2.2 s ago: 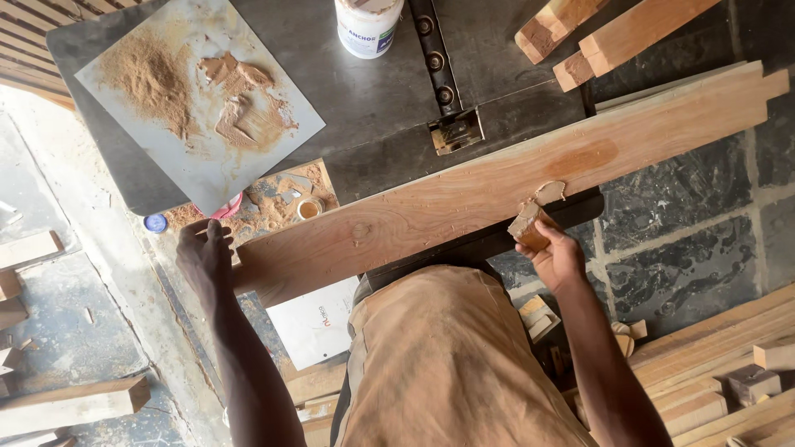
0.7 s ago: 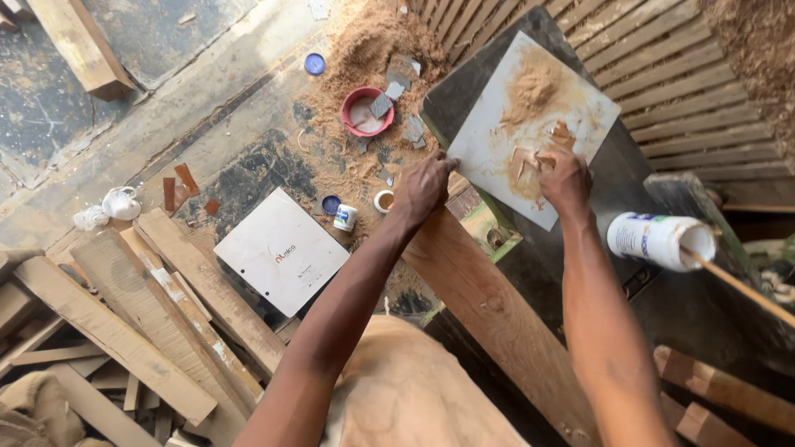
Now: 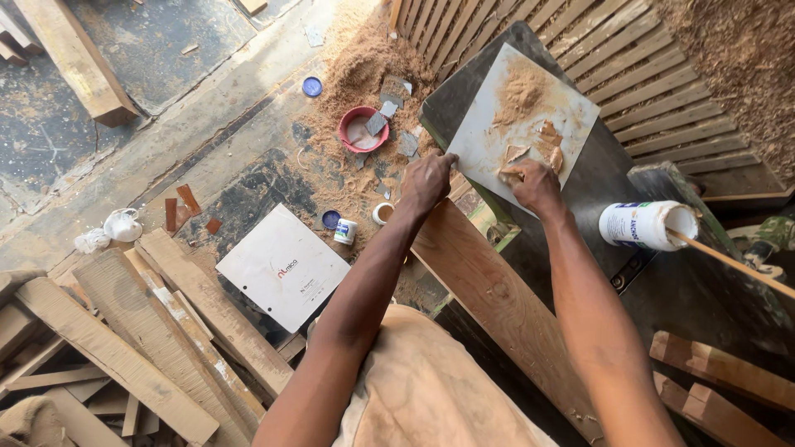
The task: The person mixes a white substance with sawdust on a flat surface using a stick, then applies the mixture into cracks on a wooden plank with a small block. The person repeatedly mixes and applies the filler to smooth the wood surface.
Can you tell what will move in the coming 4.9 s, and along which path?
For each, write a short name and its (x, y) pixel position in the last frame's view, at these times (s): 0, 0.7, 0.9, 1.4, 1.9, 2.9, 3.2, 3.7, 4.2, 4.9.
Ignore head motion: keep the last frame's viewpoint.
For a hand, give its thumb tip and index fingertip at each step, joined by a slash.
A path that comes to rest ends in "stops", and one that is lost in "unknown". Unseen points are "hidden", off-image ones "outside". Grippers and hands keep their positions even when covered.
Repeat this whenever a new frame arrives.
small flat brown scraper block: (513, 171) (524, 156) (508, 163) (530, 158) (540, 165) (557, 384) (522, 352) (482, 349) (529, 379) (533, 389)
left hand: (441, 163)/(456, 156) (447, 173)/(452, 164) (447, 165)/(448, 166) (442, 167)/(442, 177) (443, 165)/(443, 174) (473, 187)/(474, 182) (471, 193)/(471, 189) (469, 195)/(468, 190) stops
right hand: (502, 175)/(505, 171) (523, 157)/(520, 151) (509, 165)/(503, 159) (528, 176)/(525, 152) (546, 167)/(534, 162) (560, 393)/(557, 378) (526, 367)/(531, 347) (479, 349)/(488, 327) (537, 372)/(526, 367) (524, 406)/(536, 377)

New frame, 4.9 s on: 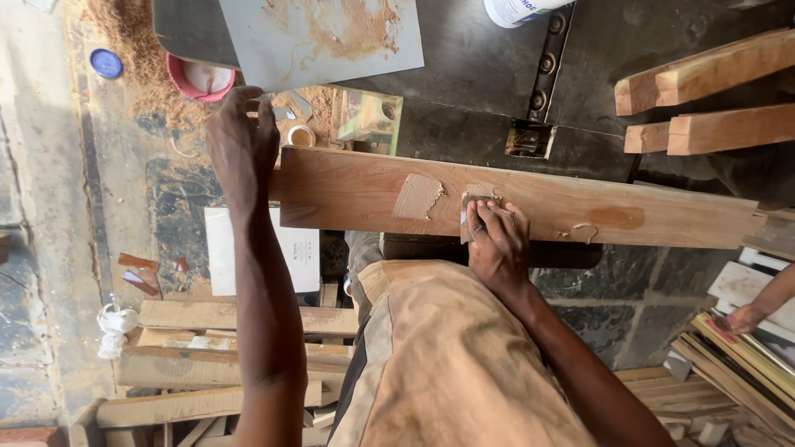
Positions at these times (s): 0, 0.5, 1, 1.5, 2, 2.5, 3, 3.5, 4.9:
small flat brown scraper block: (476, 216) (508, 250) (587, 228) (560, 196) (569, 189) (579, 187) (573, 184) (577, 181) (535, 215)
left hand: (260, 103)/(255, 95) (246, 94)/(247, 81) (488, 251)/(499, 229) (560, 208)/(549, 204) (561, 201)/(552, 198) (570, 206)/(569, 202) (574, 199)/(567, 204) (576, 193)/(568, 200) (555, 240)/(545, 222)
right hand: (479, 234)/(471, 204) (525, 248)/(506, 249) (609, 220)/(580, 221) (561, 183)/(545, 193) (569, 177)/(552, 190) (581, 173)/(564, 187) (571, 170)/(559, 183) (579, 171)/(567, 181) (547, 217)/(521, 214)

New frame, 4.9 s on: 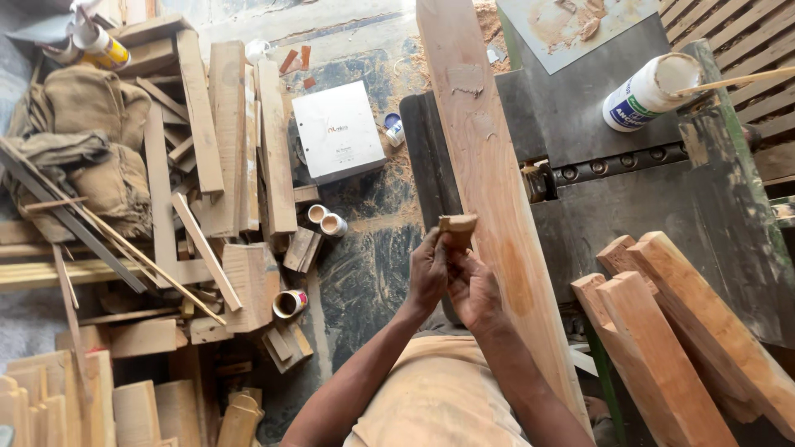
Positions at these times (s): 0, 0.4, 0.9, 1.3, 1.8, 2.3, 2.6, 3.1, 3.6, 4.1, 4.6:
small flat brown scraper block: (457, 230) (449, 124) (454, 82) (450, 98) (454, 119) (438, 159) (407, 164) (398, 189) (392, 192) (395, 199) (397, 166)
long thin wooden stick: (739, 81) (739, 81) (739, 81) (739, 81) (739, 81) (739, 81) (739, 81) (771, 77) outside outside (686, 236)
left hand: (445, 237)/(455, 233) (444, 129)/(447, 125) (440, 87)/(453, 63) (439, 106)/(447, 82) (446, 127)/(453, 100) (432, 167)/(438, 160) (407, 170)/(408, 167) (399, 199)/(400, 193) (395, 200)/(395, 194) (399, 207)/(397, 200) (402, 169)/(402, 163)
right hand: (459, 254)/(452, 242) (501, 217)/(503, 199) (506, 209)/(505, 189) (507, 213)/(499, 191) (508, 207)/(498, 187) (534, 189)/(526, 178) (660, 90)/(703, 77) (710, 43)/(703, 58) (735, 52)/(711, 67) outside (715, 225)/(699, 218)

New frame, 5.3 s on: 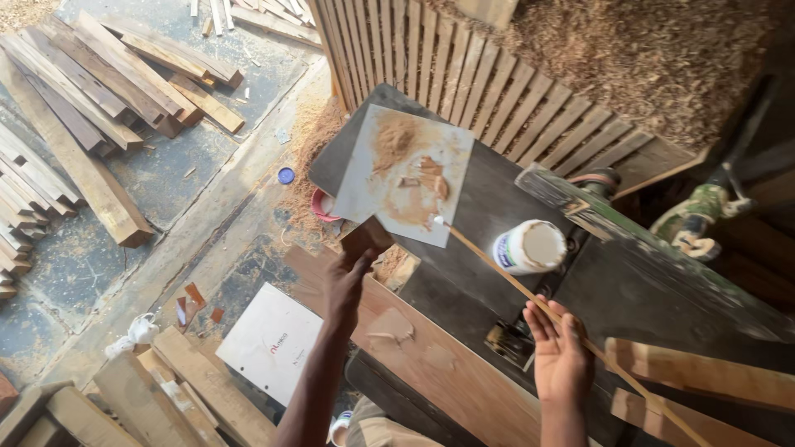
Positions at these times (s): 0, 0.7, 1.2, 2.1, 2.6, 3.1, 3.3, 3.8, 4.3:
small flat brown scraper block: (366, 240) (397, 195) (411, 199) (413, 203) (402, 201) (395, 213) (397, 218) (358, 198) (362, 214)
long thin wooden stick: (565, 328) (503, 273) (523, 266) (539, 261) (547, 286) (549, 300) (553, 326) (604, 241) (735, 254)
left hand: (369, 253)/(371, 246) (388, 200)/(405, 188) (395, 198)/(417, 198) (398, 203)/(419, 203) (389, 202)/(405, 198) (386, 222)/(393, 212) (395, 227)/(399, 217) (353, 207)/(352, 199) (357, 220)/(359, 217)
right hand: (570, 317)/(553, 307) (493, 278)/(484, 269) (505, 275)/(494, 268) (519, 277)/(505, 272) (513, 287)/(503, 280) (523, 292)/(510, 283) (543, 309)/(529, 300) (660, 271)/(646, 266) (654, 250)/(654, 249)

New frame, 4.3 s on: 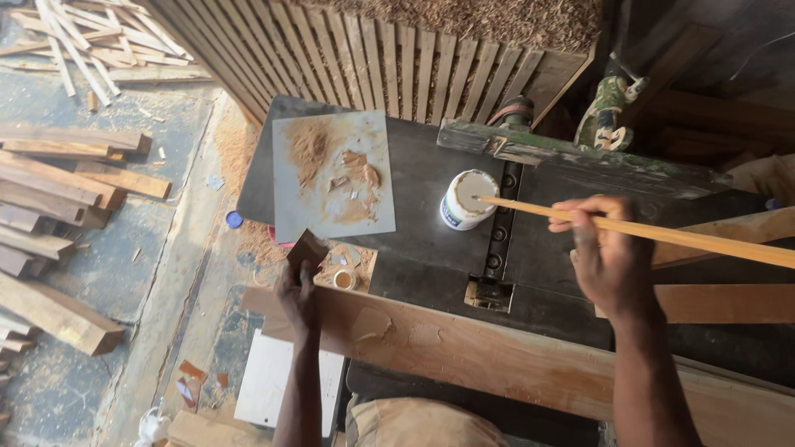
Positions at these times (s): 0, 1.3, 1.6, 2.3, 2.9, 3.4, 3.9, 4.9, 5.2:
small flat brown scraper block: (307, 253) (316, 257) (314, 254) (314, 247) (323, 259) (341, 197) (339, 189) (382, 246) (353, 225)
long thin wooden stick: (640, 230) (655, 206) (675, 261) (622, 350) (393, 189) (332, 125) (313, 124) (311, 123) (303, 126)
left hand: (305, 262)/(305, 258) (313, 270)/(314, 268) (311, 266)/(314, 262) (310, 262)/(309, 252) (316, 265)/(317, 256) (365, 206)/(362, 189) (354, 195)/(352, 183) (331, 185)/(332, 170) (330, 178)/(330, 165)
right hand: (578, 211)/(578, 207) (597, 192)/(595, 196) (657, 241)/(645, 242) (621, 333)/(613, 323) (361, 194)/(367, 197) (334, 169)/(348, 154) (368, 199)/(353, 167) (387, 252)/(385, 237) (369, 237)/(352, 223)

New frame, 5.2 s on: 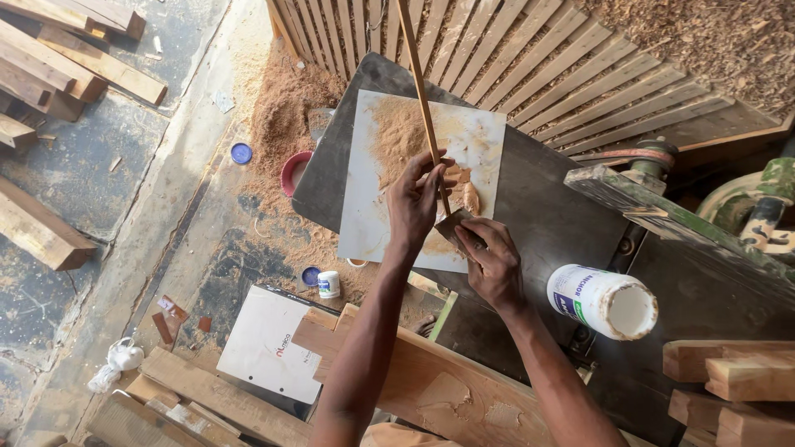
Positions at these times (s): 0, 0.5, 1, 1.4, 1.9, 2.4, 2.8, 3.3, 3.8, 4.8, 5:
small flat brown scraper block: (456, 227) (450, 234) (464, 257) (470, 227) (461, 238) (491, 231) (467, 232) (456, 232) (464, 241) (463, 251) (497, 251)
long thin wooden stick: (421, 93) (357, 93) (339, 89) (382, 93) (338, 110) (358, 98) (355, 107) (358, 99) (337, 109) (632, 238) (660, 284)
left hand: (441, 167)/(440, 150) (406, 162)/(403, 145) (393, 156)/(395, 138) (411, 156)/(420, 142) (380, 157)/(390, 140) (389, 162)/(398, 137) (380, 162)/(388, 135) (381, 158)/(392, 131) (368, 156)/(373, 131) (590, 224)/(606, 219) (646, 256)/(676, 223)
right hand: (470, 245)/(458, 227) (458, 251)/(450, 236) (473, 270)/(463, 259) (482, 230)/(471, 223) (463, 253)/(457, 243) (496, 236)/(488, 226) (477, 235)/(473, 227) (473, 230)/(456, 225) (479, 246)/(467, 241) (484, 271)/(487, 278) (483, 261)/(484, 264)

